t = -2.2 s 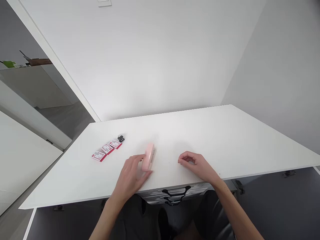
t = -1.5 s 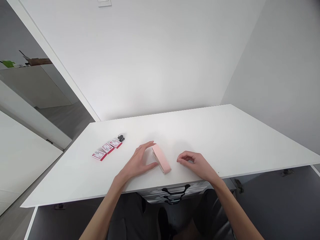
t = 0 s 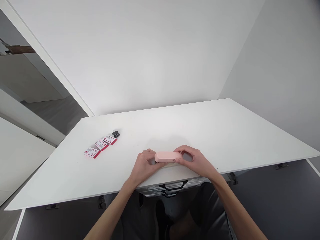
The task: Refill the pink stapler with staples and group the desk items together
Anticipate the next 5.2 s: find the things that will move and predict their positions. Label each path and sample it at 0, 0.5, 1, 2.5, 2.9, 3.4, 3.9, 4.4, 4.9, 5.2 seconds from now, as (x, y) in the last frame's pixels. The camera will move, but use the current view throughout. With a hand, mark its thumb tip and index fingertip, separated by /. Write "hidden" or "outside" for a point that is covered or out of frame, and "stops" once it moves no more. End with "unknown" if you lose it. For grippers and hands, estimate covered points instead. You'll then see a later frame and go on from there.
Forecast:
pink stapler: (168, 157) (172, 158) (173, 157) (179, 150) (179, 152) (178, 154) (178, 154) (178, 154) (178, 157) (178, 157)
red and white staple box: (92, 153) (92, 153) (92, 153) (92, 153) (92, 153) (92, 153) (93, 153) (115, 153) (154, 171) (162, 180)
left hand: (166, 162)/(166, 162) (170, 164)/(170, 165) (170, 163)/(172, 162) (177, 158)/(180, 155) (177, 159)/(179, 155) (170, 165)/(167, 151) (103, 153)/(89, 146) (120, 159)/(110, 146) (161, 181)/(147, 158) (167, 197)/(156, 167)
right hand: (176, 159)/(174, 155) (174, 162)/(173, 159) (175, 160)/(173, 155) (182, 150)/(176, 147) (181, 153)/(176, 147) (196, 140)/(182, 142) (196, 139)/(183, 141) (196, 139)/(184, 142) (180, 178)/(177, 173) (165, 182)/(158, 180)

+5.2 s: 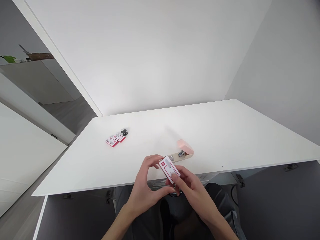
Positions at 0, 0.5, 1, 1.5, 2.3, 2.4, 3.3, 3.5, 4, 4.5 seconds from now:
red and white staple box: (169, 169) (162, 172) (151, 165) (144, 161) (147, 158) (148, 160) (135, 154) (138, 155) (139, 157) (114, 149)
left hand: (173, 186)/(163, 160) (153, 167)/(155, 166) (142, 163)/(143, 160) (136, 161)/(133, 156) (146, 168)/(149, 154) (146, 171)/(152, 158) (129, 158)/(122, 146) (135, 161)/(131, 148) (136, 163)/(134, 151) (114, 152)/(106, 148)
right hand: (172, 172)/(165, 172) (164, 177)/(161, 170) (157, 170)/(156, 162) (161, 163)/(159, 156) (151, 150)/(148, 149) (150, 150)/(146, 148) (145, 150)/(141, 151) (146, 151)/(142, 150) (147, 151)/(139, 152) (161, 154)/(156, 154)

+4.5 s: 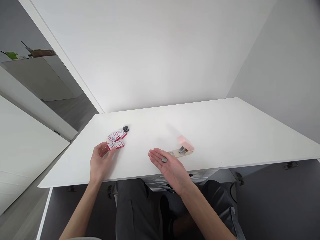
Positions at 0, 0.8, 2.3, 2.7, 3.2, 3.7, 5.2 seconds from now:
silver strip of staples: (165, 160) (161, 162) (158, 153) (158, 152) (162, 149) hidden hidden
left hand: (115, 147)/(107, 143) (122, 154)/(122, 149) (160, 156)/(164, 150) (158, 153)/(160, 149) (164, 152)/(165, 148) (181, 150)/(181, 148) (182, 149)/(182, 147)
right hand: (160, 149)/(156, 149) (160, 151)/(154, 152) (163, 151)/(154, 155) (161, 150)/(153, 152) (200, 152)/(197, 148) (188, 148)/(186, 142) (187, 148)/(186, 145)

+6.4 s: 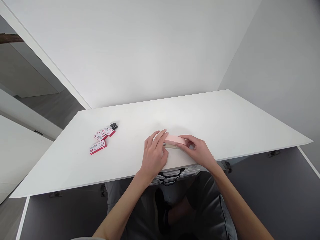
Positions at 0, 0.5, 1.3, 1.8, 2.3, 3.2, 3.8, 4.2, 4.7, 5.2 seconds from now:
pink stapler: (174, 141) (171, 140) (178, 134) stops
red and white staple box: (98, 147) (98, 147) (95, 148) (116, 149) (131, 143) (164, 136) (168, 139) stops
pair of red and white staple boxes: (104, 133) (104, 133) (104, 133) (104, 133) (104, 133) (104, 133) (103, 133) (107, 137) (158, 141) (163, 140)
left hand: (162, 147)/(170, 133) (157, 147)/(160, 131) (101, 151)/(95, 145) (122, 153)/(115, 142) (138, 150)/(135, 140) (169, 150)/(163, 132) (110, 133)/(98, 128) (114, 138)/(105, 132) (164, 149)/(161, 132) (169, 152)/(164, 123)
right hand: (178, 143)/(178, 140) (177, 145)/(177, 139) (180, 141)/(187, 141) (176, 146)/(183, 138) (172, 149)/(179, 137) (174, 144)/(178, 137) (179, 139)/(181, 137) stops

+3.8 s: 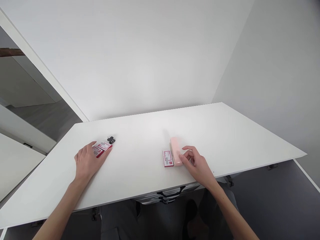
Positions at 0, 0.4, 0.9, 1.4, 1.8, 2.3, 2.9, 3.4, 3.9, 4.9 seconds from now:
pair of red and white staple boxes: (102, 149) (106, 153) (159, 157) (164, 157) (171, 156) stops
black binder clips: (111, 140) (111, 140) (111, 140) (111, 140) (111, 140) (111, 140) (111, 140) (112, 139) (155, 140) (167, 145)
left hand: (110, 148)/(97, 143) (113, 154)/(104, 147) (165, 166)/(162, 148) (171, 170)/(166, 139) (184, 171)/(177, 136) (169, 170)/(165, 141) (139, 141)/(136, 132) (116, 139)/(114, 138) (160, 141)/(158, 140) (144, 130)/(150, 135)
right hand: (181, 156)/(182, 152) (181, 155)/(182, 152) (182, 155)/(182, 152) (181, 154)/(182, 152) (182, 154)/(182, 151) (181, 154)/(182, 152) (181, 154)/(181, 152) (181, 154)/(181, 153) (182, 153)/(181, 153) (190, 148)/(185, 152)

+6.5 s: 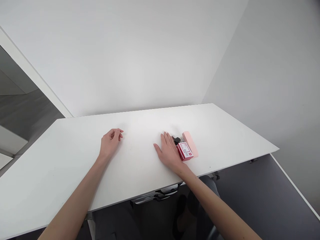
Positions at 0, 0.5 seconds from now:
pink stapler: (190, 143) (213, 139)
red and white staple box: (186, 159) (208, 152)
pair of red and white staple boxes: (185, 150) (207, 143)
black binder clips: (177, 140) (198, 134)
right hand: (156, 144)/(161, 135) (179, 135)/(183, 128)

